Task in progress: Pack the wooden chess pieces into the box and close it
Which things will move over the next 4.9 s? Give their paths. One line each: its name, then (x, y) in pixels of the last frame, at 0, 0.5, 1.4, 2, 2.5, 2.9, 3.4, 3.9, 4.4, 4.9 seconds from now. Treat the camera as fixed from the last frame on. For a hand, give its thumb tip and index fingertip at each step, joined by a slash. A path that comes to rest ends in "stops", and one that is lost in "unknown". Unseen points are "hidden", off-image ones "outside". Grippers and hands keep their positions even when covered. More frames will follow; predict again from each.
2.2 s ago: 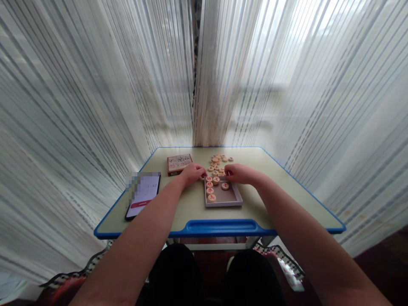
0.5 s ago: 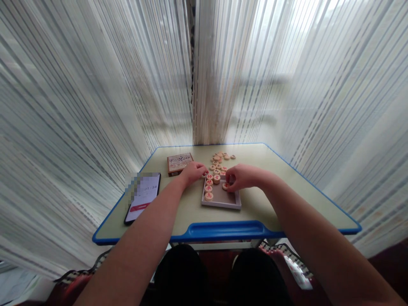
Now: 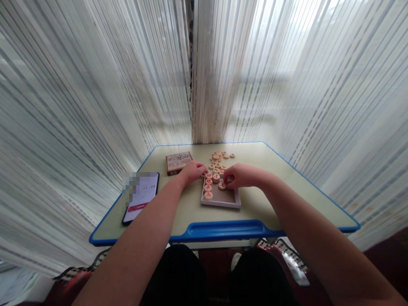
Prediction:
left hand: (204, 169)/(207, 173) (204, 170)/(207, 174) (204, 170)/(207, 174) (204, 170)/(207, 173) (204, 170)/(206, 173) (204, 170)/(206, 174) (206, 171)/(208, 175) (205, 167)/(206, 172) (216, 156)/(219, 152) (217, 160)/(217, 159)
right hand: (227, 187)/(225, 184) (223, 187)/(224, 183) (220, 187)/(225, 183) (217, 187)/(224, 184) (218, 187)/(224, 183) (225, 165)/(227, 168) (232, 157)/(227, 153) (225, 161)/(221, 159) (228, 161)/(223, 159) (225, 167)/(220, 166)

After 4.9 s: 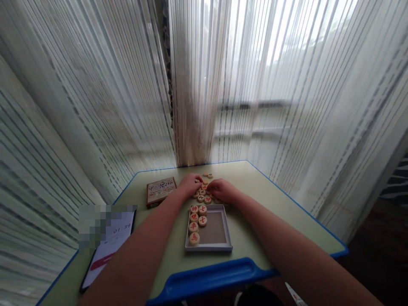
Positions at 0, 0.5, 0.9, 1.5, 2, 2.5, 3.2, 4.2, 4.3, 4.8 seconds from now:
left hand: (202, 183)/(203, 182) (195, 182)/(201, 180) (193, 189)/(199, 181) (185, 198)/(193, 186) (192, 195)/(192, 187) (187, 190)/(191, 189) (188, 178)/(196, 171) (190, 184)/(194, 182) (190, 185)/(194, 184) (186, 191)/(193, 187)
right hand: (211, 190)/(206, 190) (207, 191)/(208, 188) (211, 190)/(208, 190) (210, 186)/(206, 184) (213, 185)/(214, 184) (215, 186)/(211, 186) (207, 173)/(205, 169) (219, 183)/(213, 178) (226, 190)/(221, 188) (227, 203)/(226, 200)

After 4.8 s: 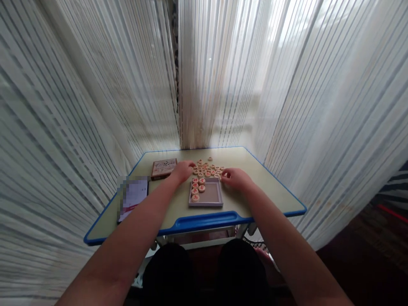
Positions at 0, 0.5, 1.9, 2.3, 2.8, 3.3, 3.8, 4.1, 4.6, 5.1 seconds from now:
round wooden chess piece: (224, 178) (223, 179) (200, 187) stops
left hand: (189, 167)/(195, 166) (192, 174)/(198, 176) (194, 176)/(198, 179) (194, 175)/(198, 179) (194, 174)/(198, 179) (194, 175)/(199, 178) (193, 175)/(199, 178) (191, 166)/(196, 170) (187, 167)/(192, 169) (190, 170)/(193, 173)
right hand: (222, 178)/(222, 176) (221, 181)/(221, 178) (204, 189)/(202, 186) (203, 189)/(201, 182) (203, 189)/(202, 185) (202, 195)/(202, 193) (201, 196)/(203, 193) (208, 179)/(208, 181) (215, 172)/(209, 175) (221, 170)/(216, 170)

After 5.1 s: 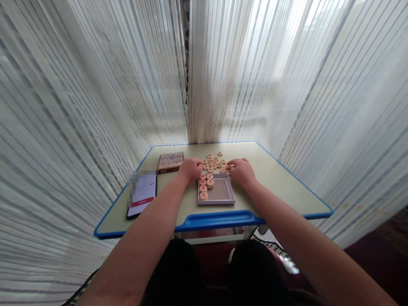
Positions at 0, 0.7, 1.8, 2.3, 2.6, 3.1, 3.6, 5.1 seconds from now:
round wooden chess piece: hidden hidden hidden hidden hidden hidden (221, 169) (218, 182)
right hand: (233, 166)/(226, 166) (222, 168)/(225, 169) (226, 164)/(227, 163) (221, 168)/(222, 167) (221, 170)/(219, 168) (219, 171)/(219, 170) (222, 171)/(220, 168) (221, 185)/(220, 181)

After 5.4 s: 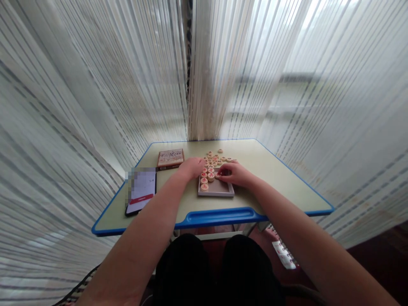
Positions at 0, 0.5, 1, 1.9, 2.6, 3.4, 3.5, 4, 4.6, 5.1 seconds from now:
round wooden chess piece: (218, 176) (217, 183) (215, 182) (213, 183) stops
left hand: (203, 160)/(202, 168) (203, 162)/(202, 169) (203, 161)/(201, 167) (204, 162)/(201, 167) (204, 161)/(202, 167) (203, 160)/(202, 168) (203, 160)/(202, 168) (203, 161)/(202, 169) (196, 164)/(204, 159) (203, 157)/(205, 158)
right hand: (219, 178)/(220, 176) (219, 184)/(219, 182) (218, 184)/(219, 181) (214, 186)/(215, 184) (213, 186)/(213, 183) (213, 185)/(212, 183) (213, 185)/(212, 183) (225, 163)/(223, 162) stops

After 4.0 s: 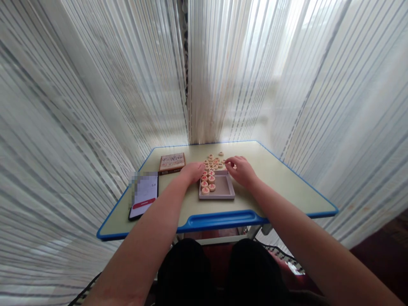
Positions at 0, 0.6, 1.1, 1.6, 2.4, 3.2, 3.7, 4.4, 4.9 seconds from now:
round wooden chess piece: hidden hidden hidden hidden hidden (219, 165) (220, 164) (212, 184) (212, 184)
left hand: (204, 163)/(203, 171) (197, 166)/(205, 161) (203, 160)/(206, 161) (204, 159)/(205, 164) (205, 160)/(205, 166) (219, 165)/(218, 164) (220, 163)/(219, 165) (208, 158)/(209, 161) (210, 160)/(210, 165)
right hand: (226, 164)/(224, 164) (229, 167)/(224, 167) (227, 166)/(223, 166) (227, 166)/(225, 166) (227, 167)/(224, 167) (222, 167)/(223, 159) (222, 168)/(219, 162) (213, 188)/(214, 183) (213, 190)/(215, 183)

